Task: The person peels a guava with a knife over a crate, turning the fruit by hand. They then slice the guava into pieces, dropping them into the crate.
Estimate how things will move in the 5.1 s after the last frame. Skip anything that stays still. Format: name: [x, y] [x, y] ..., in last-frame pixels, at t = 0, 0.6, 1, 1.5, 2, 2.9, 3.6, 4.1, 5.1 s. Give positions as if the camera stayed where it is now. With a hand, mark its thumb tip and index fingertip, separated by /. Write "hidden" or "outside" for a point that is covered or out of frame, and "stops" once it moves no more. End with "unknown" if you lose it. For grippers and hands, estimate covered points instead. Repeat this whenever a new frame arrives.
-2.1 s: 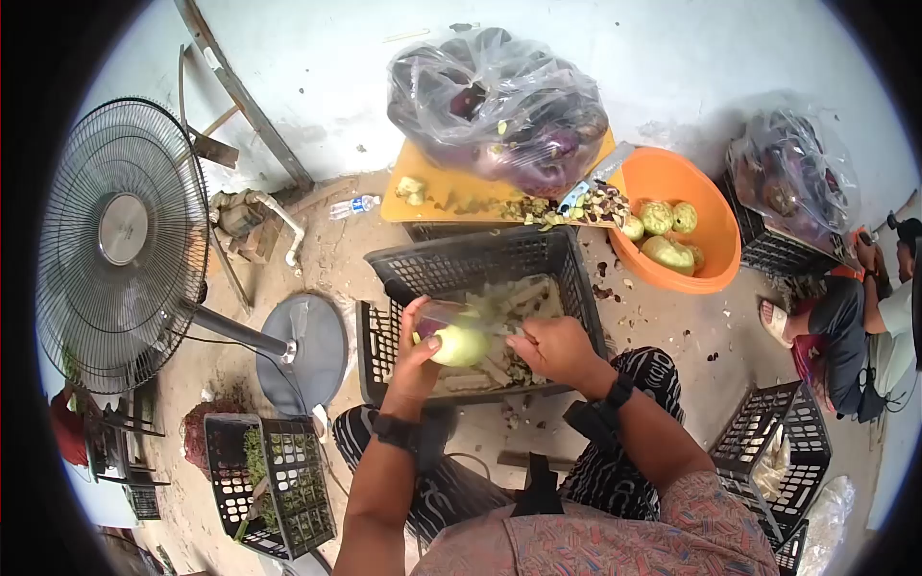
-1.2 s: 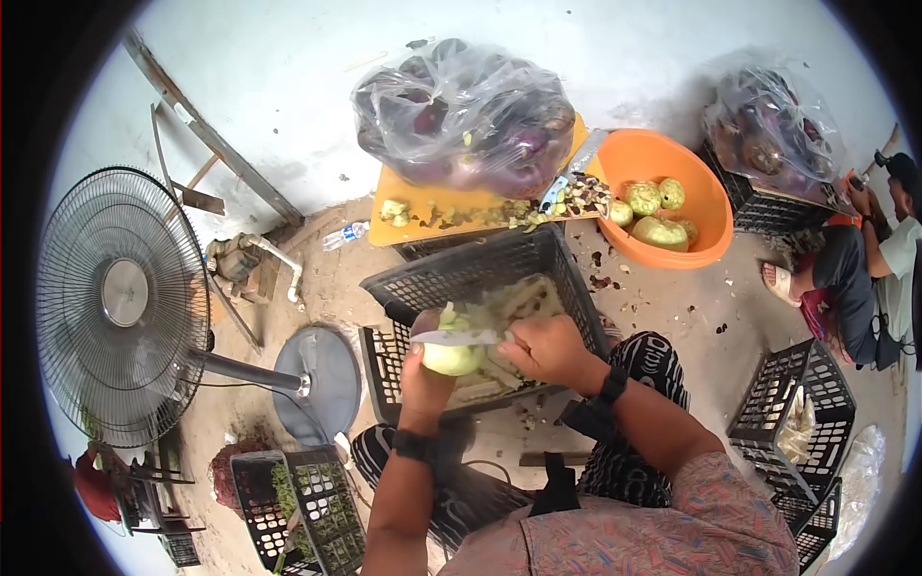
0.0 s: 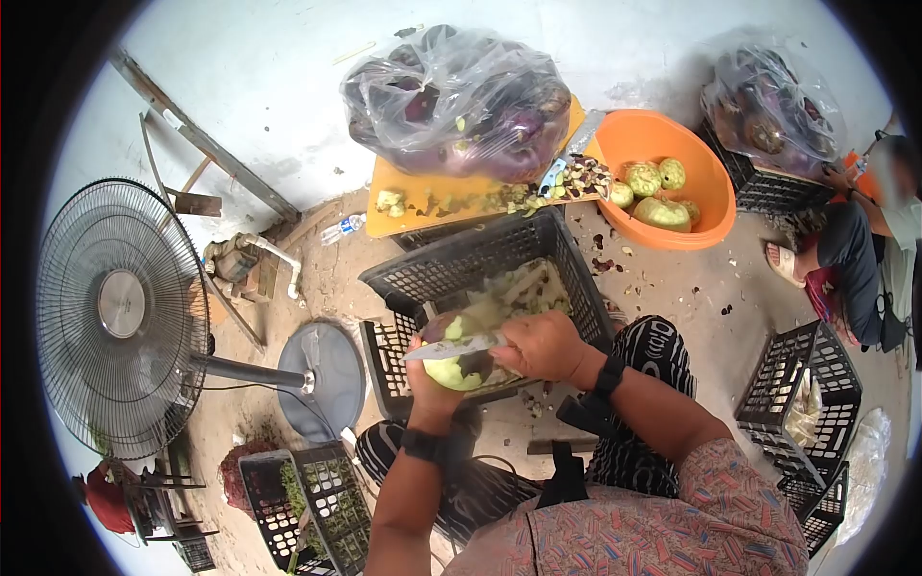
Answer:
pointed steel paring knife: [464, 347] [453, 365] [460, 363] [455, 367] [466, 324] [464, 352] [463, 359] [463, 359] [469, 336]
left hand: [414, 335]/[449, 318] [403, 342]/[439, 319] [412, 338]/[449, 318] [414, 342]/[451, 324] [415, 341]/[453, 321] [445, 364]/[459, 326] [448, 362]/[450, 322] [458, 360]/[446, 316] [456, 365]/[448, 316]
right hand: [492, 353]/[514, 343] [484, 366]/[508, 357] [490, 367]/[508, 352] [487, 368]/[509, 354] [499, 332]/[522, 331] [495, 359]/[520, 347] [496, 361]/[521, 349] [495, 361]/[521, 350] [495, 346]/[519, 336]

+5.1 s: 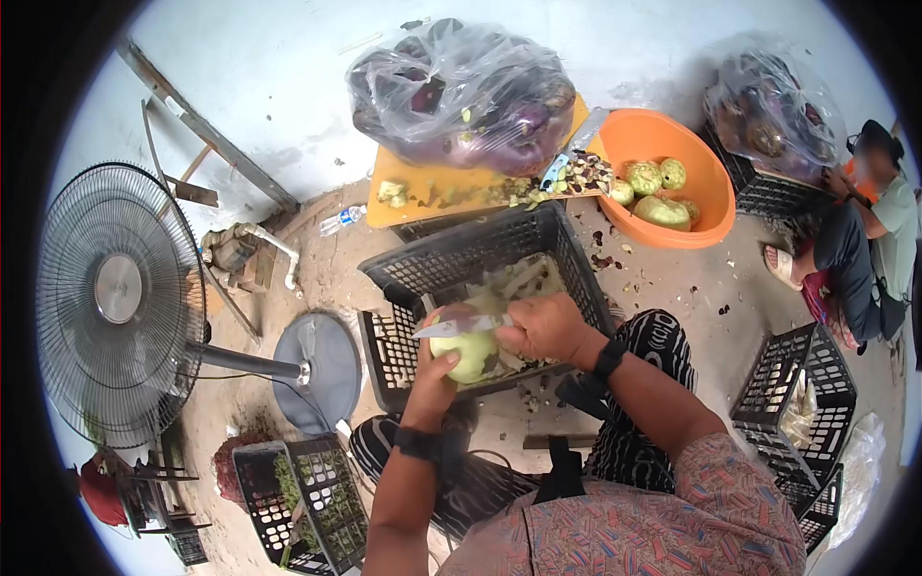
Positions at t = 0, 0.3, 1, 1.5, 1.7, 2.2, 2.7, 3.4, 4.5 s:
pointed steel paring knife: [471, 325] [473, 308] [466, 343] [466, 342] [463, 345] [466, 341] [466, 344] [465, 338] [472, 317]
left hand: [457, 354]/[450, 305] [456, 354]/[441, 312] [468, 353]/[447, 309] [466, 355]/[445, 312] [476, 359]/[452, 314] stops

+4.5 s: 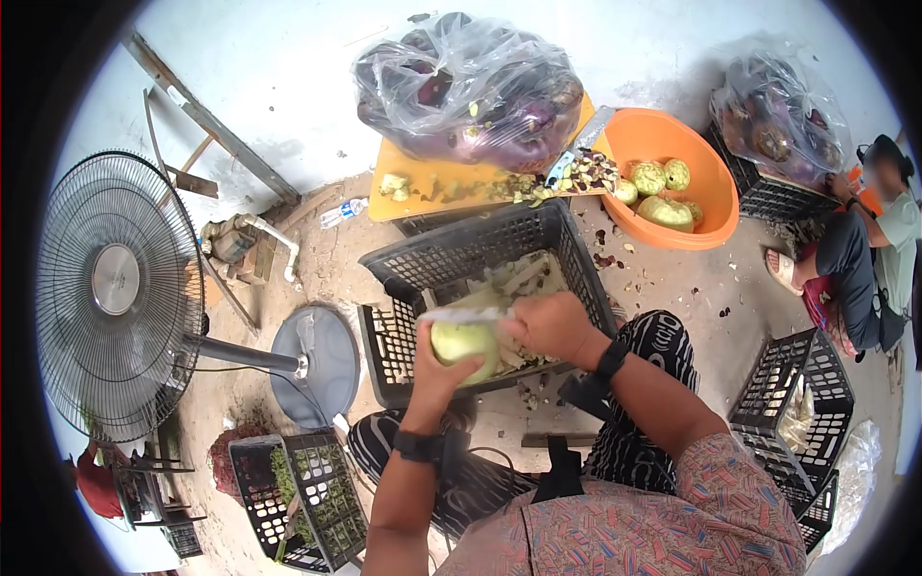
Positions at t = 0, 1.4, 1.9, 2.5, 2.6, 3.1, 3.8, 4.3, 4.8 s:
partly peeled pale green round fruit: [465, 346] [463, 330] [464, 328] [424, 340] [435, 338] [425, 338] [431, 331] stops
pointed steel paring knife: [475, 314] [465, 340] [483, 308] [492, 307] [481, 318] [437, 329] [437, 319] [440, 327] [435, 334]
left hand: [481, 359]/[443, 310] [487, 358]/[437, 308] [486, 354]/[431, 302] [407, 350]/[409, 315] [416, 346]/[420, 311] [402, 352]/[408, 309] [421, 341]/[407, 296] [427, 341]/[408, 300] [428, 346]/[403, 299]
right hand: [500, 329]/[522, 323] [493, 349]/[517, 341] [498, 330]/[522, 323] [501, 298]/[505, 296] [489, 331]/[497, 328] [476, 340]/[480, 328] [472, 333]/[483, 324] [475, 335]/[487, 328] [470, 344]/[482, 336]

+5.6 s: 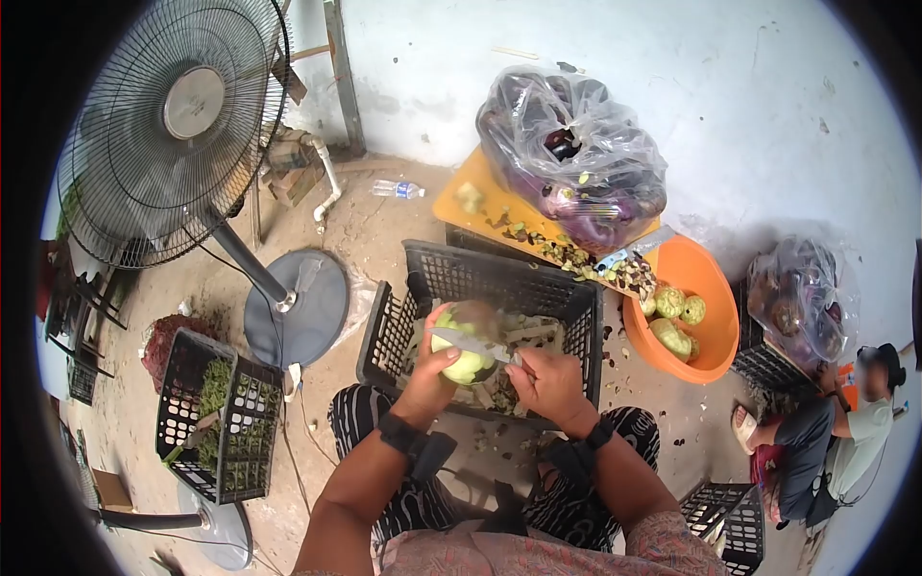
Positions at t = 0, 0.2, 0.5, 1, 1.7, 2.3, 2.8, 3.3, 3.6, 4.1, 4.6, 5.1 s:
partly peeled pale green round fruit: [465, 343] [465, 344] [461, 341] [468, 345] [476, 349] [472, 347] [482, 353] [479, 354] [474, 354] [477, 358] stops
pointed steel paring knife: [481, 347] [482, 348] [478, 344] [477, 341] [480, 337] [489, 346] [484, 355] [488, 355] [493, 353] [488, 349] [487, 352] [517, 317]
left hand: [456, 351]/[453, 304] [453, 352]/[453, 305] [451, 349]/[449, 303] [457, 352]/[456, 305] [462, 356]/[467, 313] [467, 359]/[462, 306] [485, 371]/[477, 311] [481, 372]/[470, 310] [472, 372]/[468, 312] [478, 376]/[475, 317] stops
right hand: [509, 367]/[519, 361] [509, 368]/[518, 359] [508, 366]/[516, 354] [502, 363]/[520, 364] [504, 364]/[523, 367] [519, 367]/[530, 364] [512, 372]/[529, 373] [515, 374]/[536, 375] [523, 370]/[535, 366] [514, 369]/[535, 371] [518, 372]/[533, 369] [541, 347]/[559, 355]

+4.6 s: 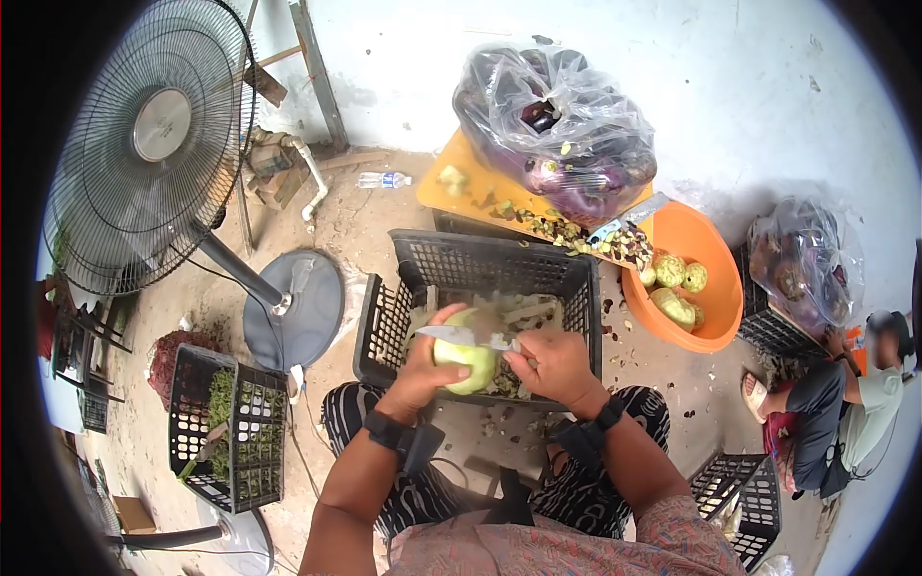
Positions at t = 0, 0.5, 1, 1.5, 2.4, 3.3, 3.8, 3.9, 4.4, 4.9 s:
partly peeled pale green round fruit: [467, 350] [464, 349] [472, 349] [473, 349] [476, 352] [495, 326] [482, 322] [485, 321] [497, 328] [492, 333]
pointed steel paring knife: [475, 338] [504, 299] [468, 353] [468, 358] [472, 345] [523, 285] [486, 317] [486, 318] [497, 329] [500, 327]
left hand: [465, 367]/[461, 305] [467, 371]/[462, 303] [480, 375]/[469, 305] [479, 377]/[468, 307] [483, 383]/[466, 305] [498, 326]/[476, 293] [482, 330]/[466, 291] [487, 334]/[468, 290] [497, 342]/[483, 289] [481, 341]/[483, 297]
right hand: [509, 357]/[525, 352] [532, 328]/[551, 335] [503, 365]/[521, 363] [502, 371]/[523, 366] [502, 366]/[520, 364] [524, 319]/[524, 342] [519, 338]/[524, 331] [517, 342]/[528, 338] [525, 348]/[543, 350] [525, 347]/[546, 348]

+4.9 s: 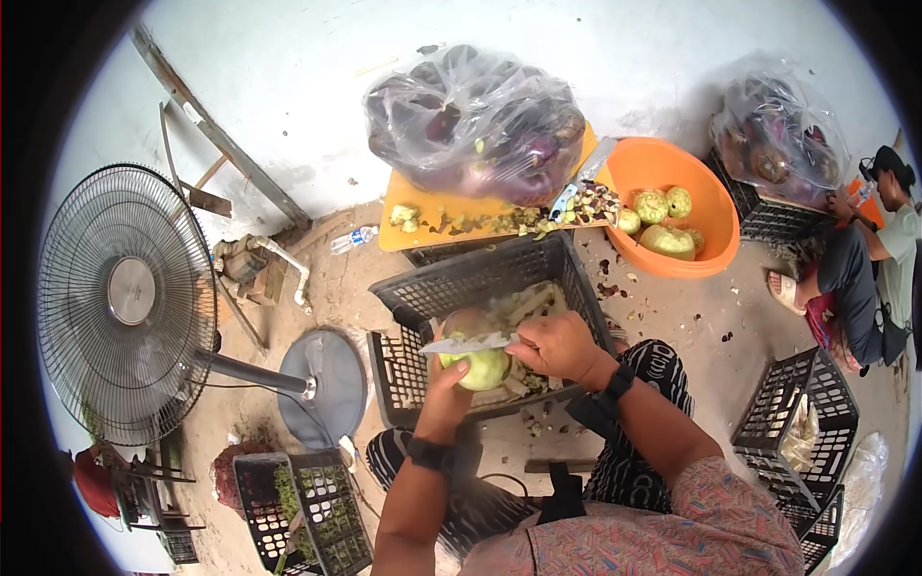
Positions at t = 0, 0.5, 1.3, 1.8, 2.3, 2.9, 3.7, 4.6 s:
partly peeled pale green round fruit: [475, 350] [484, 354] [489, 359] [484, 367] [477, 358] stops
pointed steel paring knife: [478, 343] [476, 345] [479, 354] [493, 319] [473, 365] [482, 354] [481, 347] [476, 361]
left hand: [464, 363]/[457, 320] [475, 363]/[475, 326] [491, 369]/[470, 323] [482, 376]/[466, 330] [494, 371]/[458, 321] [498, 371]/[459, 323] [495, 377]/[458, 329] [498, 370]/[454, 328]
right hand: [508, 352]/[531, 345] [507, 352]/[529, 345] [510, 362]/[529, 355] [522, 333]/[543, 335] [503, 374]/[524, 365] [508, 364]/[530, 357] [511, 354]/[531, 350] [503, 371]/[525, 362]

